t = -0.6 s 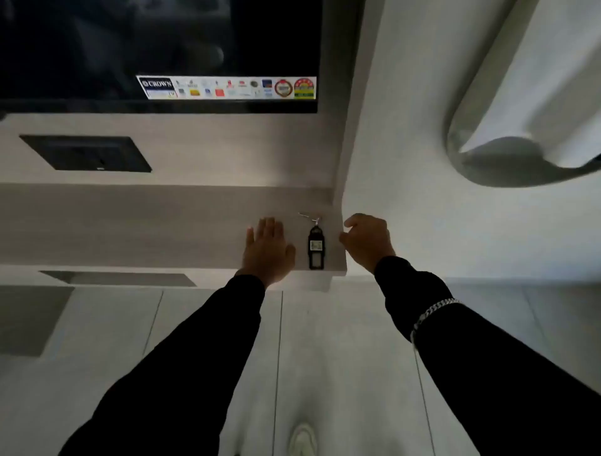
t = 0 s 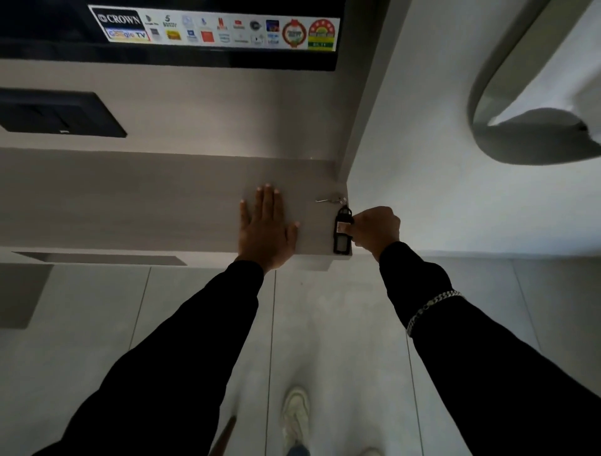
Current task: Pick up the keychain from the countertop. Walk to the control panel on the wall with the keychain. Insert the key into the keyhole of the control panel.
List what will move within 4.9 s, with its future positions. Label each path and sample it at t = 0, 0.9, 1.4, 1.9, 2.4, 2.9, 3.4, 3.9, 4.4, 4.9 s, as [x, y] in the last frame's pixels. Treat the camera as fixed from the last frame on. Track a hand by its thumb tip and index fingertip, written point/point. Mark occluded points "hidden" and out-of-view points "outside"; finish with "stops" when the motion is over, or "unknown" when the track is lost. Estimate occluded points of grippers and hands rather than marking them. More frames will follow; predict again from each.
black keychain tag with white label and key: [343, 228] outside outside outside outside outside outside outside outside outside
left hand: [295, 222]/[274, 192] outside outside outside outside outside outside outside outside outside
right hand: [344, 222]/[354, 235] outside outside outside outside outside unknown

